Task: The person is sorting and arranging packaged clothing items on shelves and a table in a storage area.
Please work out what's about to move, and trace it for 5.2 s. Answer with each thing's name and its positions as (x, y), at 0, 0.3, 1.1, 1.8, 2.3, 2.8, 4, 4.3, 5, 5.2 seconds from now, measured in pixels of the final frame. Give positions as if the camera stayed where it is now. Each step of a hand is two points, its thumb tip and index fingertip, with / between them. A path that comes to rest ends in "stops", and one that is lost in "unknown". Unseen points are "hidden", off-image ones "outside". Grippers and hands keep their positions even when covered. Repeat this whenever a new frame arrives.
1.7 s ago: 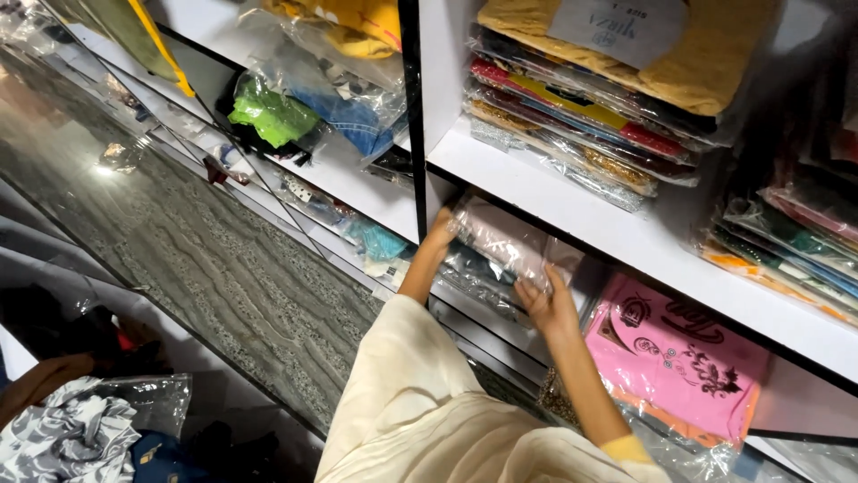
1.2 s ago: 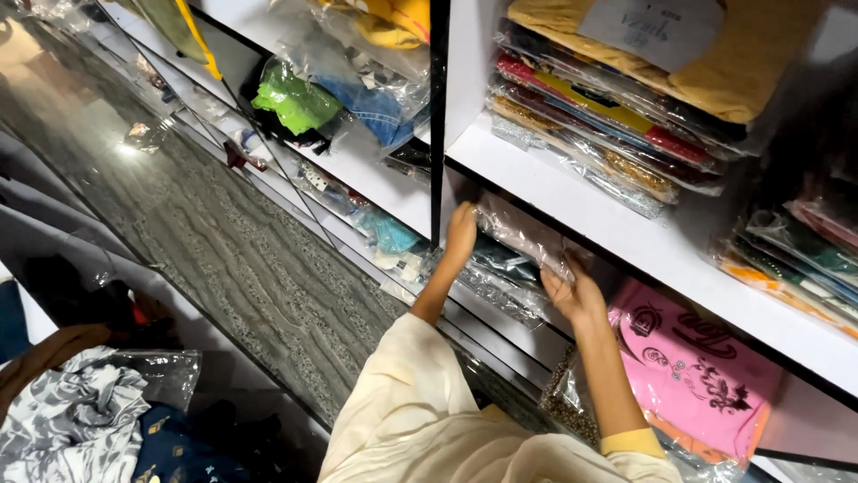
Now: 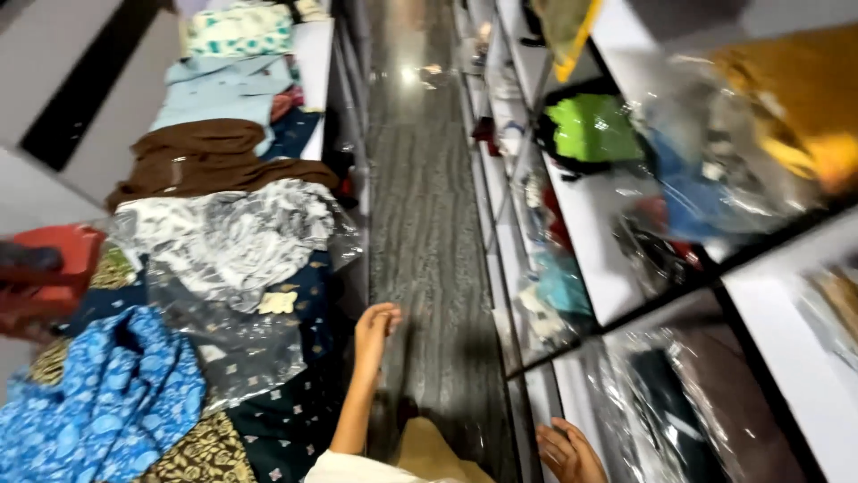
packaged pink garment with green floral embroidery: hidden hidden hidden outside outside outside outside (306, 2) outside outside
left hand: (384, 313)/(393, 307) (307, 287)/(306, 279) (296, 270)/(259, 262) (357, 117)/(337, 102) (345, 73)/(330, 65) (332, 3)/outside outside/(305, 4) (300, 5)/(303, 13) outside outside
right hand: (573, 428)/(555, 418) (546, 368)/(535, 362) (437, 253)/(427, 257) (473, 141)/(463, 146) (460, 112)/(451, 117) (423, 32)/(415, 36) outside outside outside outside

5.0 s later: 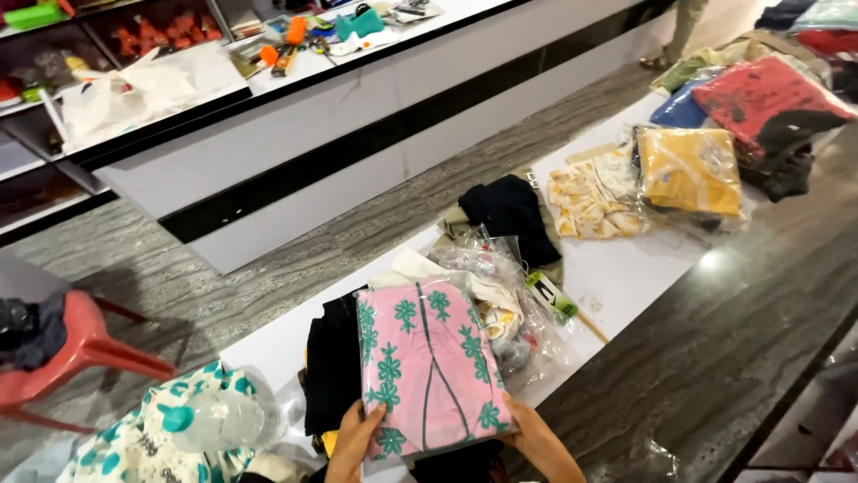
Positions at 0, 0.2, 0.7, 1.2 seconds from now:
packaged pink garment with green floral embroidery: (429, 365) (440, 362) (449, 358) (457, 362)
left hand: (383, 405)/(384, 398) (400, 404)/(392, 389) (409, 406)/(398, 387) (399, 411)/(378, 417)
right hand: (511, 395)/(490, 398) (504, 383)/(495, 386) (513, 385)/(508, 372) (530, 373)/(511, 375)

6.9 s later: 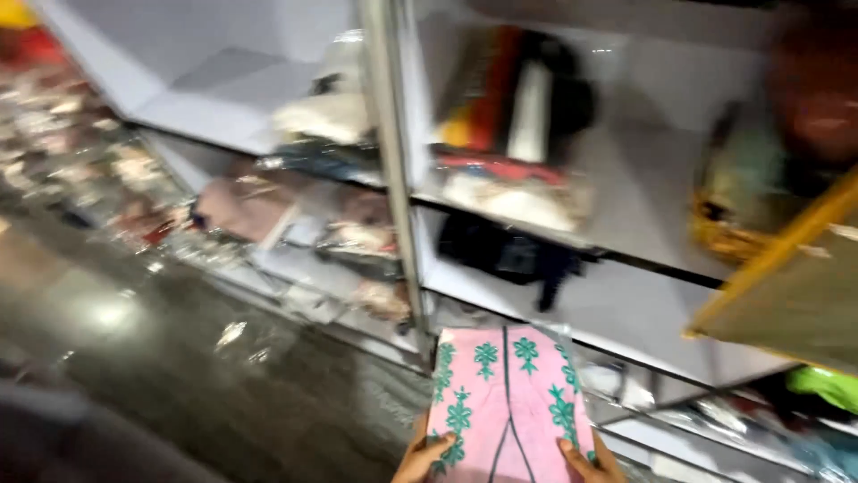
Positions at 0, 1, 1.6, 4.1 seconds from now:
packaged pink garment with green floral embroidery: (509, 407) outside outside (627, 331)
left hand: (453, 435)/(444, 402) outside outside (523, 366)/(512, 336)

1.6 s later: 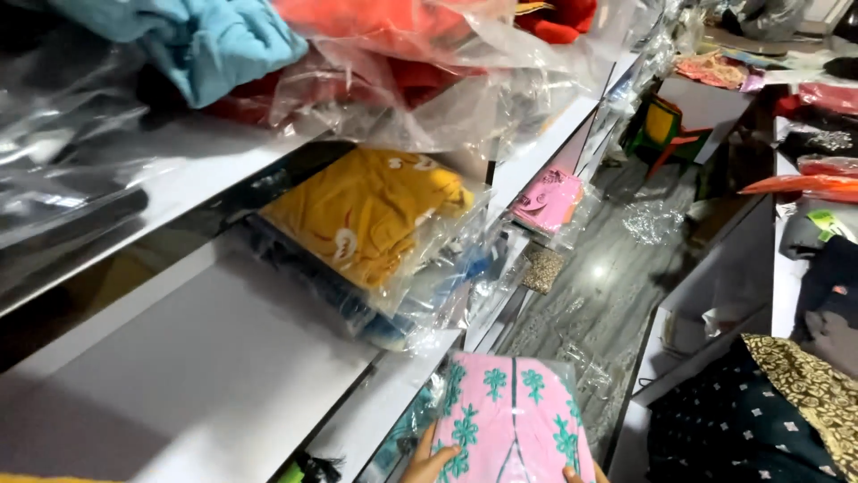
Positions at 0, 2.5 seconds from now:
packaged pink garment with green floral embroidery: (513, 423) outside
left hand: (457, 449)/(447, 412) outside

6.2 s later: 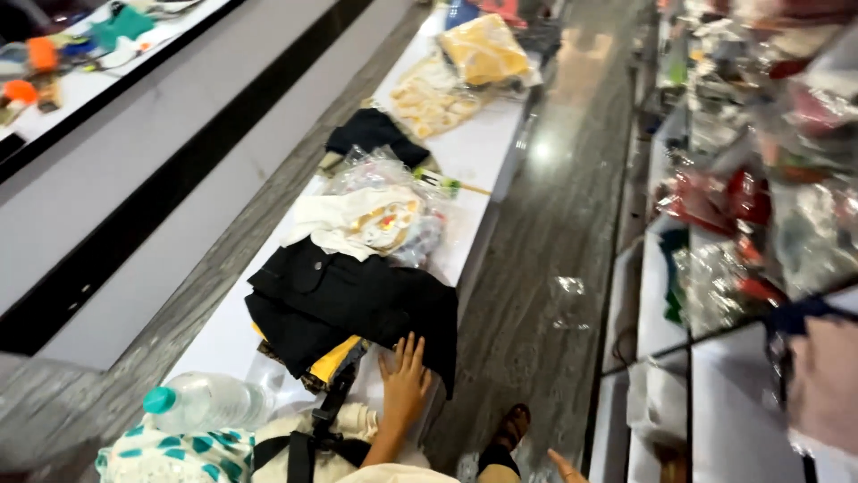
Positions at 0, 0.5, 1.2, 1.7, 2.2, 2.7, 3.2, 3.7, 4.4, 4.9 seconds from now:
packaged yellow embroidered garment: (483, 51) (483, 51) (483, 51) (483, 51) (415, 34) (390, 70) (373, 132) (372, 64) stops
packaged navy garment with gold embroidery: hidden hidden hidden hidden (404, 26) (404, 26) (418, 41) (427, 41) (429, 52) (437, 60)
left hand: (428, 371)/(419, 339) (372, 283)/(344, 270) (379, 143)/(371, 129) (399, 95)/(399, 91) (403, 76)/(381, 80) (374, 109)/(363, 119) (353, 160)/(340, 169) (395, 52)/(387, 55) (405, 61)/(394, 63) (409, 84)/(395, 80)

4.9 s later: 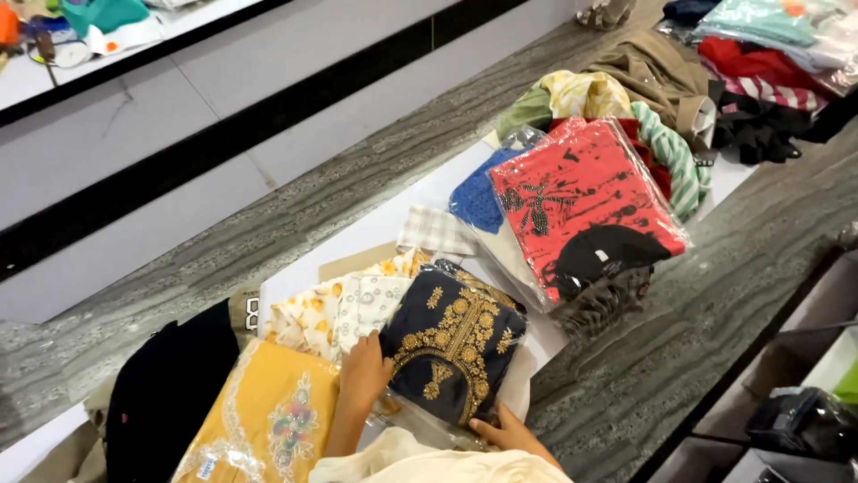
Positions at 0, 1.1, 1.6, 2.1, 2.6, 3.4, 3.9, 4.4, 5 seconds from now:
packaged navy garment with gold embroidery: (453, 343) (445, 329) (446, 333) (445, 332) (449, 336) (441, 336) (443, 341) (438, 342) (384, 368)
packaged red and black printed shirt: (587, 208) (587, 208) (587, 208) (587, 208) (587, 208) (587, 208) (586, 208) (556, 232) (448, 308)
left hand: (385, 359)/(373, 334) (407, 366)/(377, 356) (407, 366)/(379, 358) (394, 353)/(380, 348) (400, 368)/(386, 333) (387, 356)/(379, 333) (390, 360)/(386, 339) (386, 360)/(372, 338) (410, 352)/(420, 345)
right hand: (472, 420)/(482, 390) (498, 366)/(508, 342) (503, 366)/(513, 339) (501, 358)/(514, 334) (506, 371)/(517, 338) (539, 335)/(548, 317) (584, 284)/(593, 279) (546, 303)/(543, 300) (467, 358)/(453, 356)

